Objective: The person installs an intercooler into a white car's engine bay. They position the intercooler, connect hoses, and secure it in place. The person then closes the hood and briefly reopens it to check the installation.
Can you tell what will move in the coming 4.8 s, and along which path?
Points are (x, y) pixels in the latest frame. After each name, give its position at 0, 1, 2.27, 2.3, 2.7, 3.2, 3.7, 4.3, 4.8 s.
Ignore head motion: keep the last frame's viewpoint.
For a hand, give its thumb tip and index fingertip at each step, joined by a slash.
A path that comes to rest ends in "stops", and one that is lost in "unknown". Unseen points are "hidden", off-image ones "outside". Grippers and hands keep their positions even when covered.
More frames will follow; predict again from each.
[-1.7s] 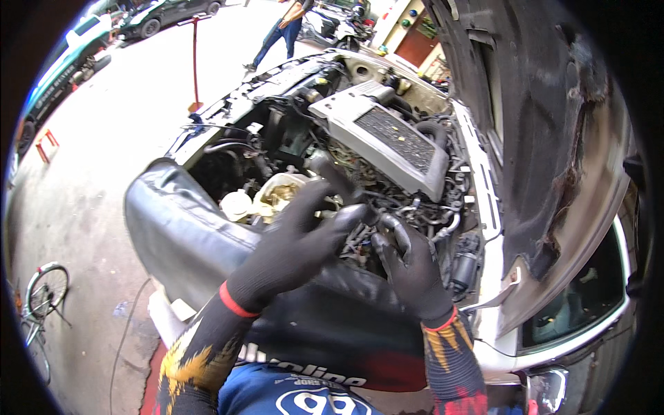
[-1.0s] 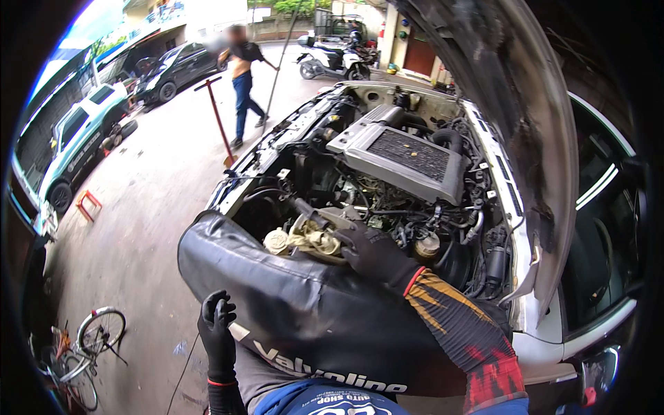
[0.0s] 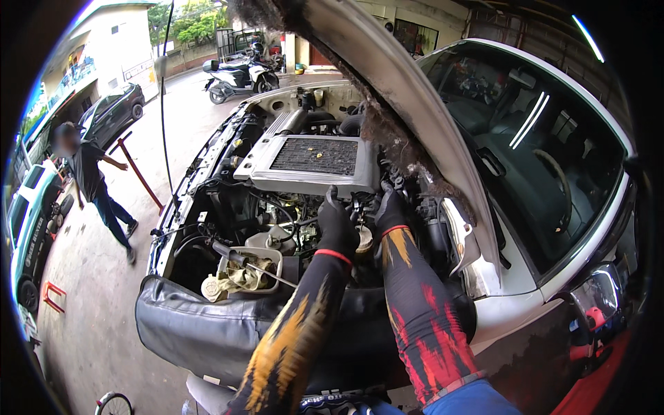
silver intercooler: (311, 160) (311, 154) (305, 144) (305, 144) (305, 144) (303, 142) stops
left hand: (328, 187)/(337, 192) (370, 173)/(362, 171) (353, 214)/(347, 211) (351, 212)/(345, 210) (403, 261)/(396, 257) (311, 173)/(328, 182) (322, 163)/(345, 151) (317, 161)/(339, 145) (323, 162)/(343, 152)
right hand: (383, 182)/(385, 184) (405, 164)/(404, 163) (422, 145)/(404, 152) (422, 145)/(404, 152) (421, 145)/(400, 155) (414, 150)/(397, 153) (412, 147)/(396, 149) (409, 165)/(408, 159) (394, 188)/(399, 173)

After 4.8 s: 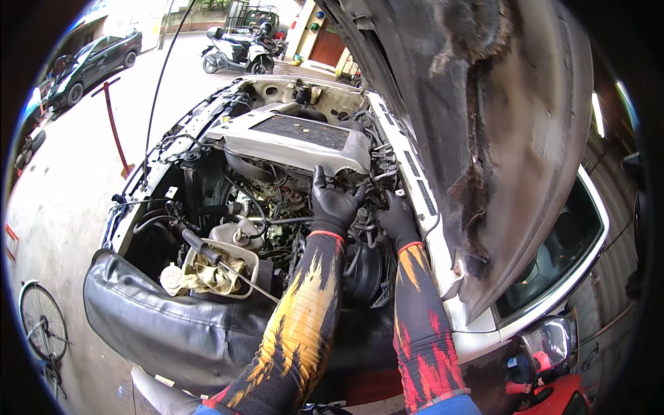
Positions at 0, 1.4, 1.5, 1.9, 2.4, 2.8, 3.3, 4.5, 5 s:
right hand: (378, 208)/(385, 195) (372, 208)/(377, 203) (375, 195)/(379, 190) (370, 195)/(372, 192) (373, 192)/(373, 190) (384, 194)/(382, 187) (389, 205)/(385, 191) (385, 216)/(379, 211) (379, 215)/(380, 207)

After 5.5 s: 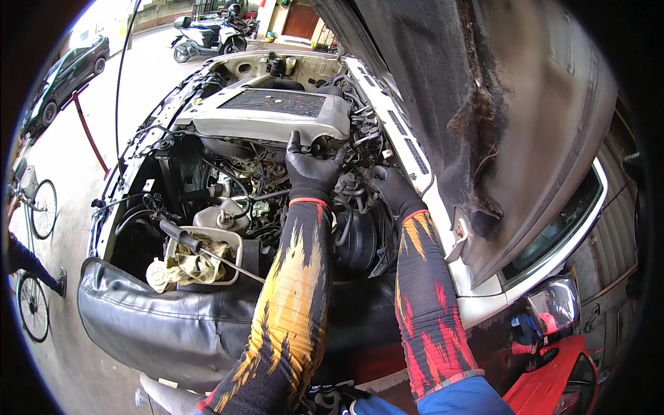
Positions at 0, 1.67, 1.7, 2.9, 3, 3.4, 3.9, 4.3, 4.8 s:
silver intercooler: (269, 111) (268, 129) (267, 128) (273, 133) stops
left hand: (295, 133)/(312, 125) (304, 149)/(319, 153) (306, 151)/(319, 156) (280, 151)/(281, 158) (328, 141)/(322, 140) (358, 180)/(355, 177) stops
right hand: (369, 178)/(371, 170) (367, 189)/(369, 174) (367, 190)/(368, 174) (370, 179)/(370, 174) (373, 178)/(369, 171) (374, 169)/(371, 161) (377, 168)/(371, 168) (371, 167)/(364, 168) (370, 165)/(359, 170)

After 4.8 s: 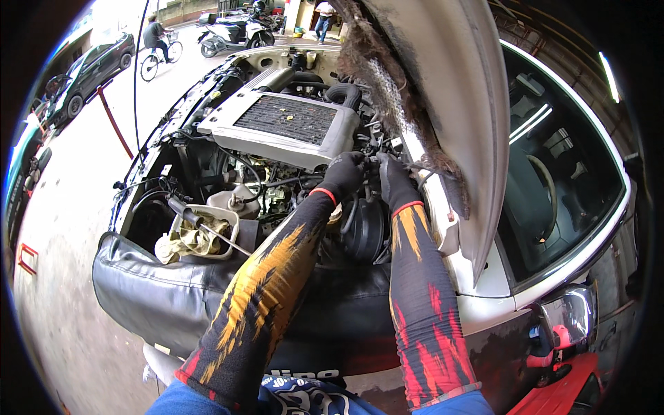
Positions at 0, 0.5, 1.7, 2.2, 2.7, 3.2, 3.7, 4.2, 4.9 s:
silver intercooler: (283, 124) (283, 124) (283, 124) (281, 122) (280, 123) (282, 106) (278, 108) (274, 112) (274, 112)
left hand: (364, 165)/(363, 164) (372, 164)/(367, 162) (342, 140)/(342, 153) (279, 149)/(286, 159) (320, 157)/(298, 147) (291, 128)/(313, 138) (313, 133)/(308, 135) (372, 188)/(366, 181) (372, 165)/(369, 160)
right hand: (379, 154)/(369, 159) (376, 158)/(377, 156) (379, 155)/(376, 168) (387, 129)/(377, 146) (368, 158)/(367, 161) (395, 127)/(378, 136) (414, 123)/(380, 135) (421, 122)/(386, 126) (425, 115)/(388, 124)

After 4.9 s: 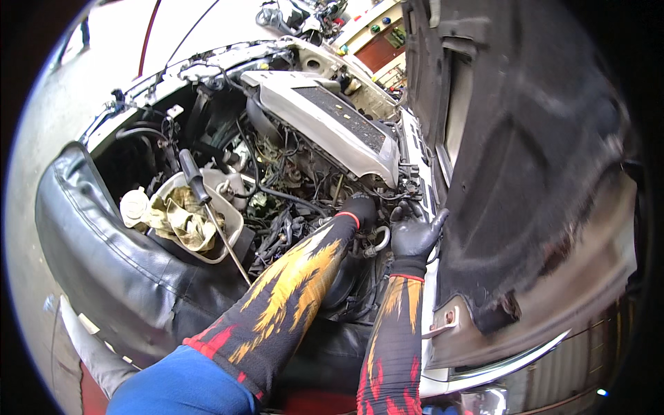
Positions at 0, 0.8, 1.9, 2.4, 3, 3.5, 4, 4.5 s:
left hand: (369, 221)/(367, 214) (372, 229)/(370, 227) (392, 214)/(395, 213) (386, 223)/(389, 219) (381, 241)/(373, 238) (379, 234)/(378, 226) (374, 233)/(369, 229) (375, 230)/(367, 225)
right hand: (450, 211)/(414, 200) (454, 213)/(415, 204) (435, 211)/(417, 204) (422, 212)/(412, 205) (419, 206)/(411, 197) (421, 200)/(400, 196) (407, 202)/(385, 210) (404, 212)/(397, 219)

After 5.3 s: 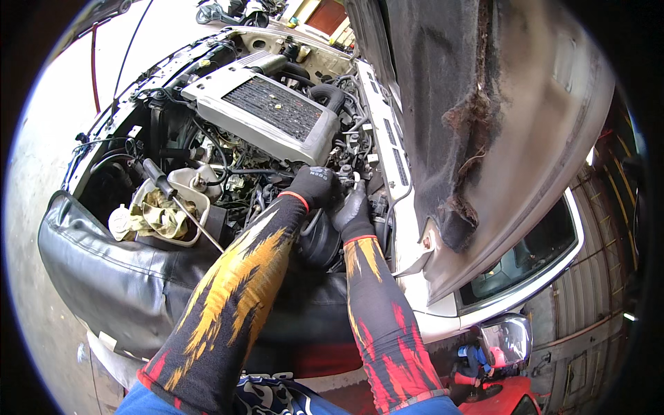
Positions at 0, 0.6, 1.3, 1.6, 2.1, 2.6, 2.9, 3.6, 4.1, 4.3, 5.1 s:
left hand: (335, 192)/(328, 190) (330, 189)/(322, 186) (356, 189)/(344, 174) (218, 325)/(212, 291) (145, 296)/(133, 270) outside/(163, 414) outside outside unknown
right hand: (361, 177)/(337, 173) (353, 171)/(337, 167) (351, 162)/(345, 188) (382, 139)/(365, 141) (287, 146)/(300, 119) outside/(118, 405) (165, 394)/(171, 384) (98, 351)/(104, 342) (28, 273)/(35, 264) (39, 243)/(48, 246) (80, 105)/(91, 103)

